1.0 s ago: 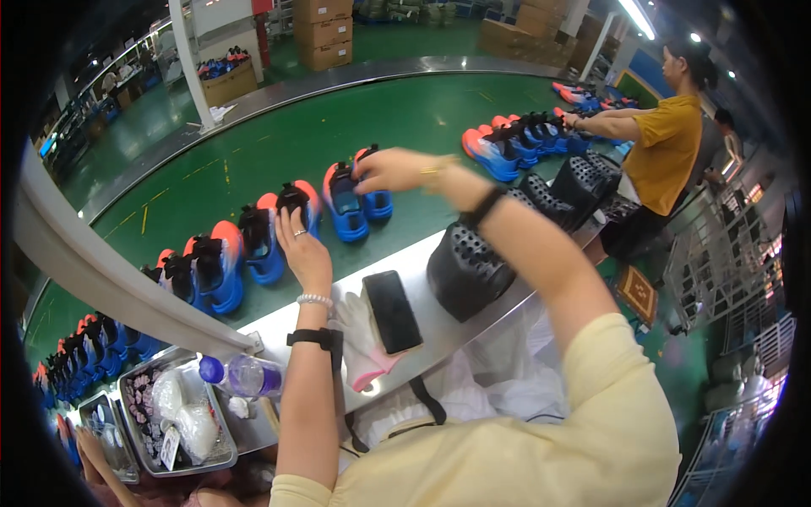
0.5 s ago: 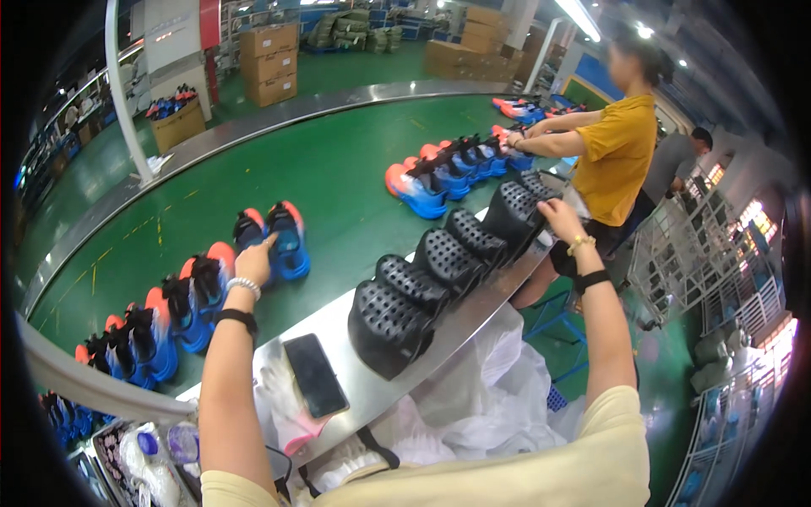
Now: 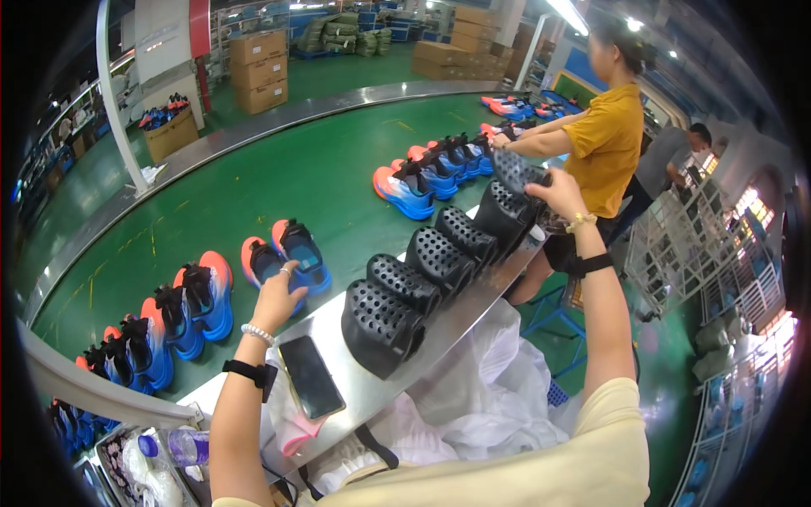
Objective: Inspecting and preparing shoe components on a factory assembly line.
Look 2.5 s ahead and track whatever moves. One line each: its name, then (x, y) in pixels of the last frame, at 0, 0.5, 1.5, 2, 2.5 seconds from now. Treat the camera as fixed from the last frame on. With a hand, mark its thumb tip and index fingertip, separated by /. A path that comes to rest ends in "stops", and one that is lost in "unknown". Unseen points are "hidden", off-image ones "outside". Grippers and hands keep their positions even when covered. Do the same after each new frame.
blue and coral sneaker: (266, 267) (267, 280) (252, 282) (233, 283) (244, 278)
blue and coral sneaker: (302, 257) (282, 260) stops
black perforated shoe insert: (517, 172) (250, 279) hidden hidden hidden
left hand: (303, 287)/(295, 261) (279, 303)/(253, 286) (275, 306)/(266, 295) (239, 311)/(227, 297) (280, 321)/(278, 314)
right hand: (528, 191)/(543, 179) (280, 274)/(293, 257) (255, 276)/(261, 268) (312, 220)/(314, 214) (559, 175)/(560, 174)

